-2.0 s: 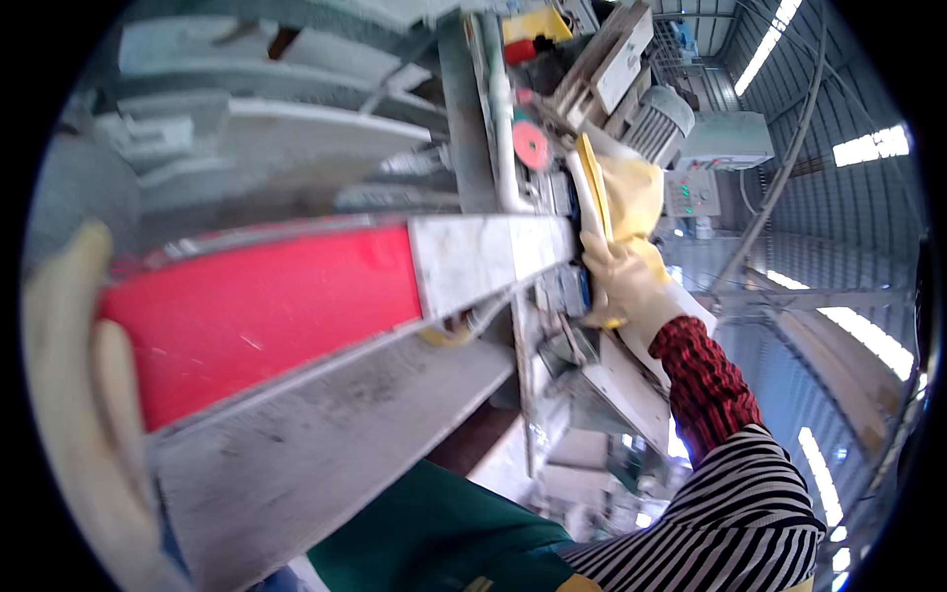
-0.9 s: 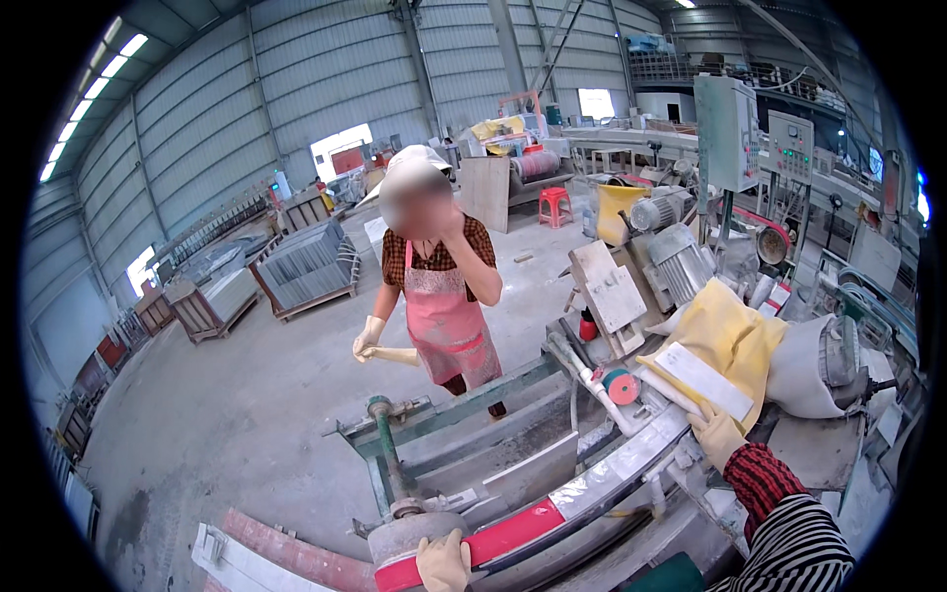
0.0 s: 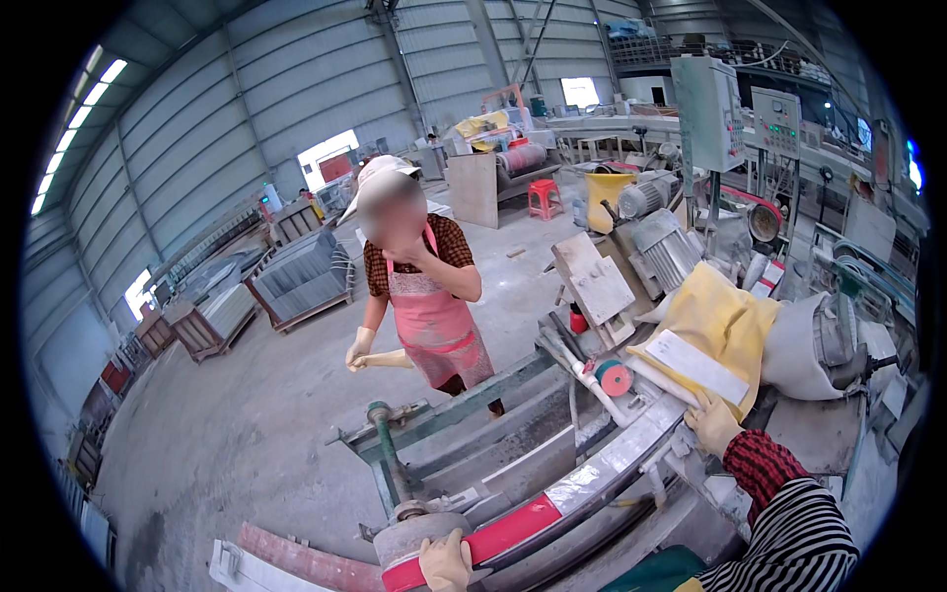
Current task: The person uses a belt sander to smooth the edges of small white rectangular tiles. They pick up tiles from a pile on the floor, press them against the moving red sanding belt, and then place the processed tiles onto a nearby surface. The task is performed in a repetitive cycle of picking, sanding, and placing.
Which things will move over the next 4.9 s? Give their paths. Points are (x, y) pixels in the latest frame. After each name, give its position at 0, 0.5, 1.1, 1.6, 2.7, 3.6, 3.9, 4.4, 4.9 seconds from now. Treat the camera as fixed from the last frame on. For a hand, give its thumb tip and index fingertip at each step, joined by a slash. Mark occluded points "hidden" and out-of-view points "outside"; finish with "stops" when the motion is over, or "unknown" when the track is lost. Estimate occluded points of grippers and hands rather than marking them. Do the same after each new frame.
left hand: (466, 543)/(459, 531) (461, 548)/(455, 539) (463, 545)/(458, 535) (463, 547)/(457, 537) (450, 539)/(446, 524) outside outside outside outside
right hand: (696, 414)/(691, 394) (688, 415)/(691, 393) (693, 416)/(696, 392) (691, 418)/(696, 392) (713, 454)/(714, 436) (697, 437)/(692, 418) (636, 496)/(627, 478) (569, 516)/(547, 510) (579, 529)/(549, 515)

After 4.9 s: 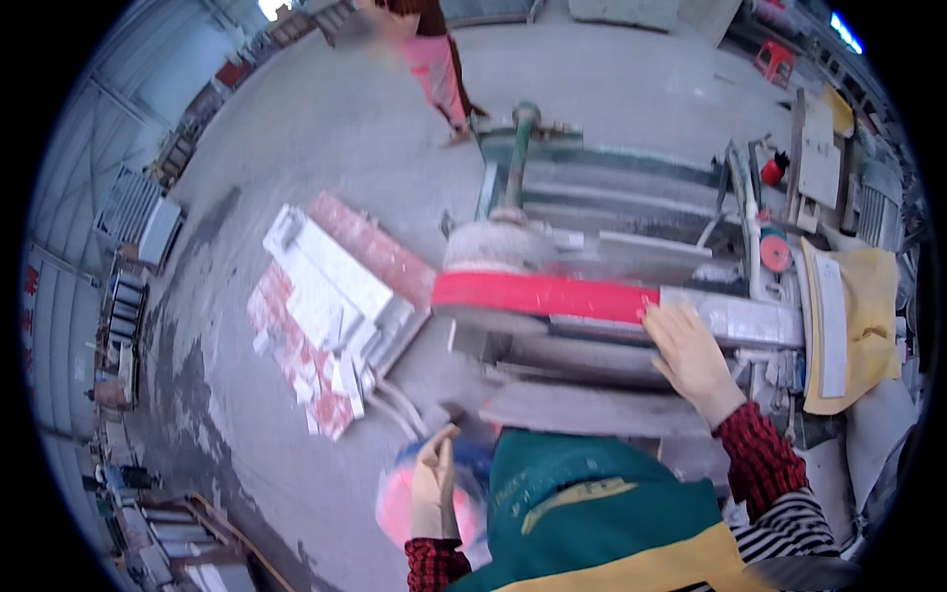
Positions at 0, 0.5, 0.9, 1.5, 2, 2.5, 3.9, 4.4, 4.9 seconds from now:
left hand: (446, 444)/(451, 431) (427, 376)/(438, 369) (408, 386)/(416, 381) (408, 401)/(415, 396) (409, 394)/(415, 389) (411, 398)/(419, 394) (371, 393)/(346, 369) (380, 361)/(367, 367) (389, 368)/(384, 374)
right hand: (660, 359)/(651, 320) (653, 366)/(659, 323) (644, 364)/(659, 320) (643, 365)/(658, 319) (638, 364)/(654, 319) (639, 365)/(656, 320) (652, 290)/(659, 279) (714, 295)/(728, 283) (714, 313)/(733, 305)

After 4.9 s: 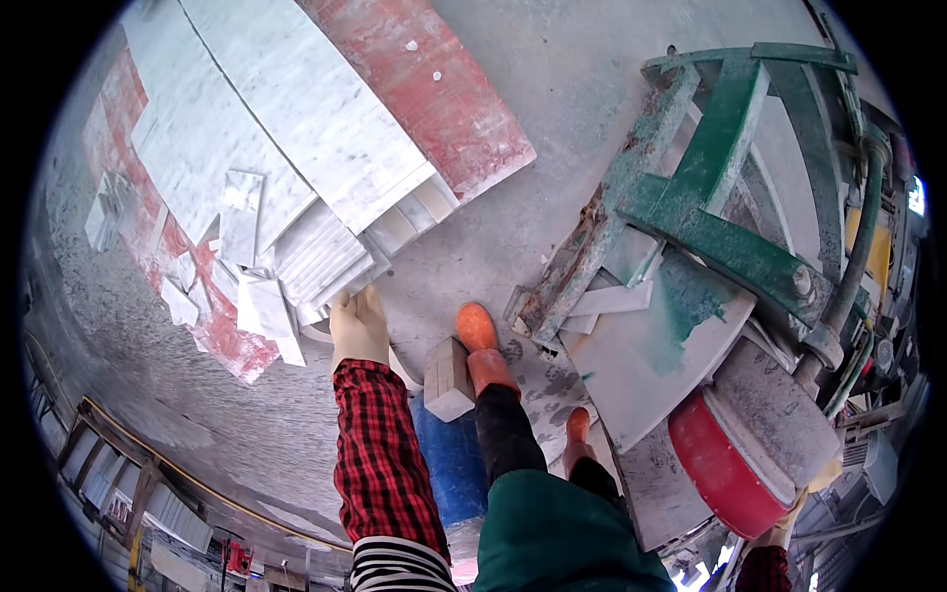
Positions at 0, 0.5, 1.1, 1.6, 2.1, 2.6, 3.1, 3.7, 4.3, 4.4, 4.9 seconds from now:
stack of small white tiles: (320, 256) (320, 256) (321, 239) (288, 303) outside (763, 591) outside (753, 588) outside outside outside
white marble tile: hidden hidden hidden hidden hidden hidden hidden (776, 530) (772, 473) (768, 466) (777, 476)
left hand: (362, 294)/(343, 289) (338, 273)/(309, 218) (308, 255)/(302, 207) (314, 333)/(261, 282) outside/(543, 549) (754, 583)/(768, 534) outside/(781, 538) outside/(768, 528) outside/(732, 569) outside/(729, 565) outside/(737, 537)
right hand: (794, 491)/(799, 477) (795, 504)/(797, 487) (794, 499)/(798, 484) (795, 476)/(799, 461) (793, 445)/(798, 431) outside/(784, 537) outside/(792, 554) (780, 569)/(785, 536) (773, 505)/(782, 496) (763, 497)/(780, 494) (769, 509)/(791, 496)

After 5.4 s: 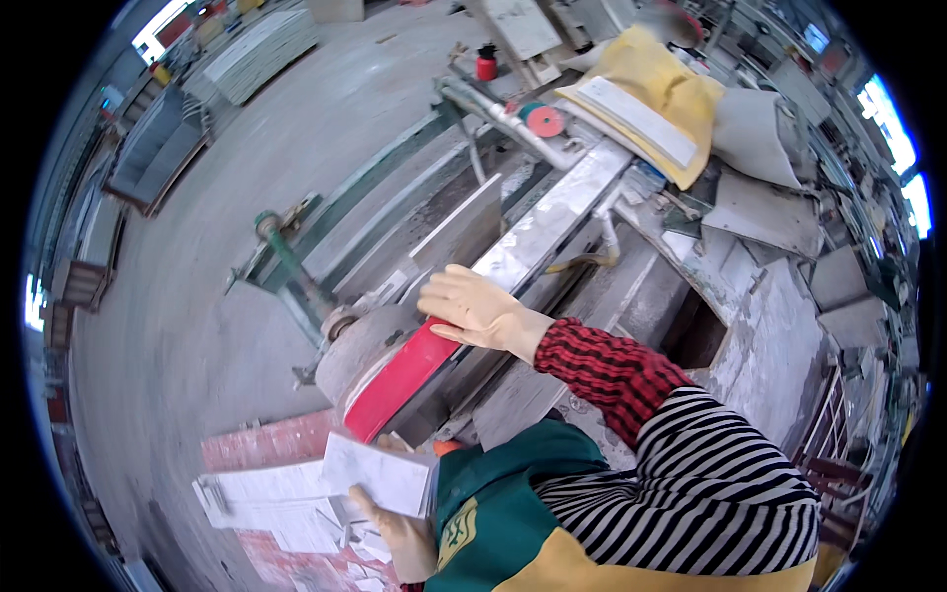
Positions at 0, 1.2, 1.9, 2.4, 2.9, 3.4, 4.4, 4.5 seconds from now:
stack of small white tiles: (379, 477) (379, 483) (380, 481) (375, 497) (370, 513) (376, 544) (364, 518) (360, 512)
white marble tile: (493, 275) (477, 291) stops
white marble tile: hidden (408, 359) (427, 340) (421, 353) (420, 357) (424, 347) stops
left hand: (349, 484)/(378, 441) (357, 492)/(371, 461) (353, 486)/(375, 456) (352, 503)/(373, 471) (346, 521)/(358, 491) (359, 553)/(365, 529) (377, 517)/(354, 519) (375, 516)/(349, 514)
right hand: (435, 329)/(433, 311) (425, 366)/(412, 358) (408, 408)/(380, 377) (413, 406)/(384, 377) (421, 397)/(380, 361) (459, 367)/(435, 340) (367, 432)/(352, 417) (372, 430)/(359, 413)

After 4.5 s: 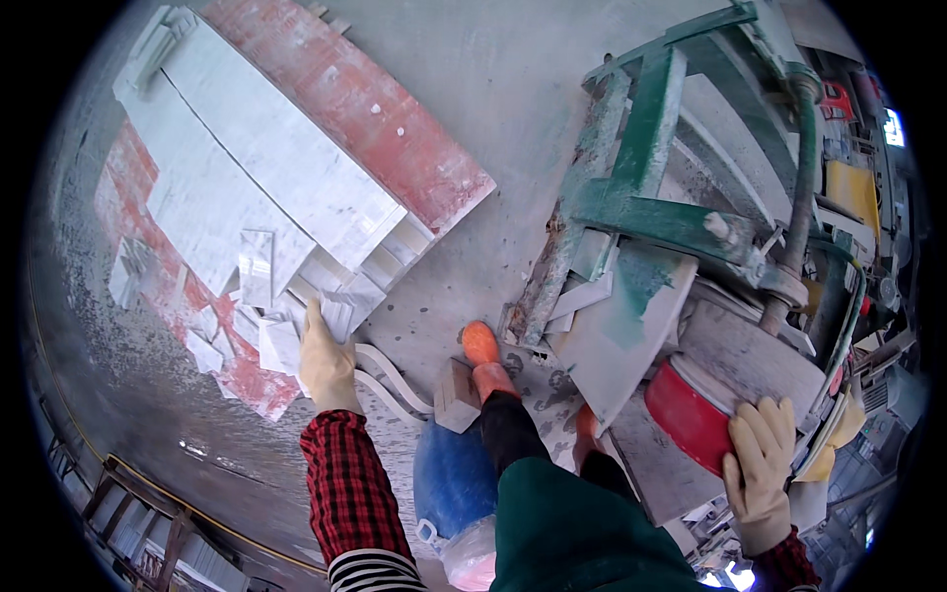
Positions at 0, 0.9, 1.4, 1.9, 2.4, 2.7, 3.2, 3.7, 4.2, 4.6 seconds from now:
stack of small white tiles: (333, 315) (353, 305) (347, 311) hidden hidden hidden hidden hidden hidden hidden
left hand: (347, 342)/(312, 301) (367, 324)/(358, 291) (372, 366)/(353, 331) (491, 422)/(460, 392) (619, 476)/(596, 448) (761, 426)/(779, 382) (759, 402)/(780, 370) (729, 496)/(752, 485) (685, 546)/(694, 537) (664, 553)/(671, 549)
right hand: (728, 461)/(741, 426) (745, 464)/(754, 429) (724, 461)/(737, 419) (716, 429)/(725, 417) (725, 537)/(721, 524) (713, 528)/(712, 518) (660, 535)/(656, 527) (684, 541)/(681, 532) (589, 585)/(579, 582) outside/(566, 591)

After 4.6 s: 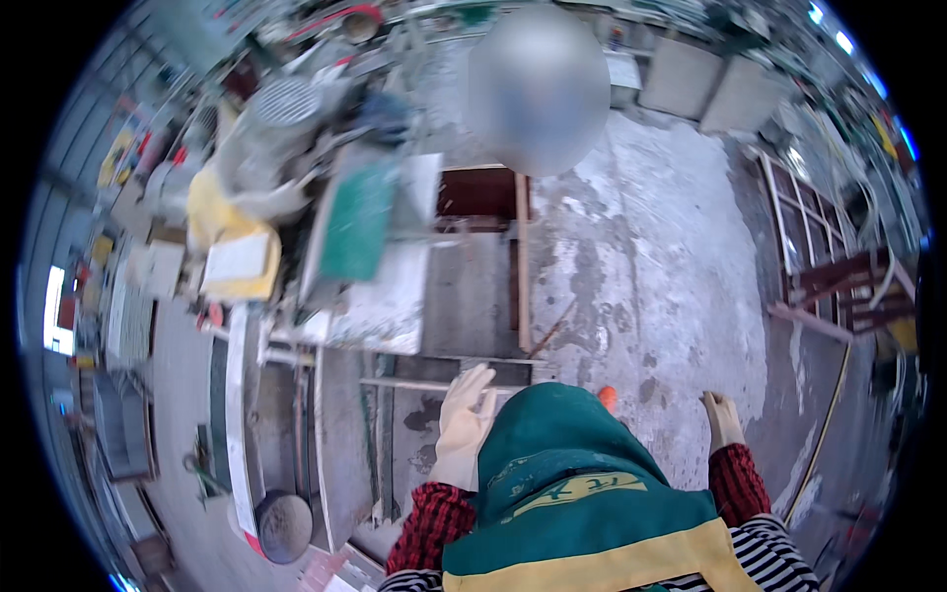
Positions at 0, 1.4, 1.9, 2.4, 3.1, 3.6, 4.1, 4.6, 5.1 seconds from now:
wet white tile: hidden (327, 78) (327, 78) (327, 78) (327, 93) (324, 73) (330, 60) (320, 73) (326, 52)
left hand: (495, 393)/(492, 373) (510, 176)/(505, 182) (503, 221)/(505, 228) (391, 119)/(389, 126) (360, 81)/(360, 95) (320, 76)/(321, 85) (314, 63)/(320, 70) (305, 76)/(312, 83) (303, 64)/(319, 65)
right hand: (709, 395)/(708, 396) (673, 154)/(677, 167) (529, 64)/(526, 68) (414, 58)/(408, 61) (339, 86)/(322, 94) (337, 59)/(318, 71) (317, 56)/(302, 65) (339, 50)/(316, 57) (322, 61)/(299, 66)

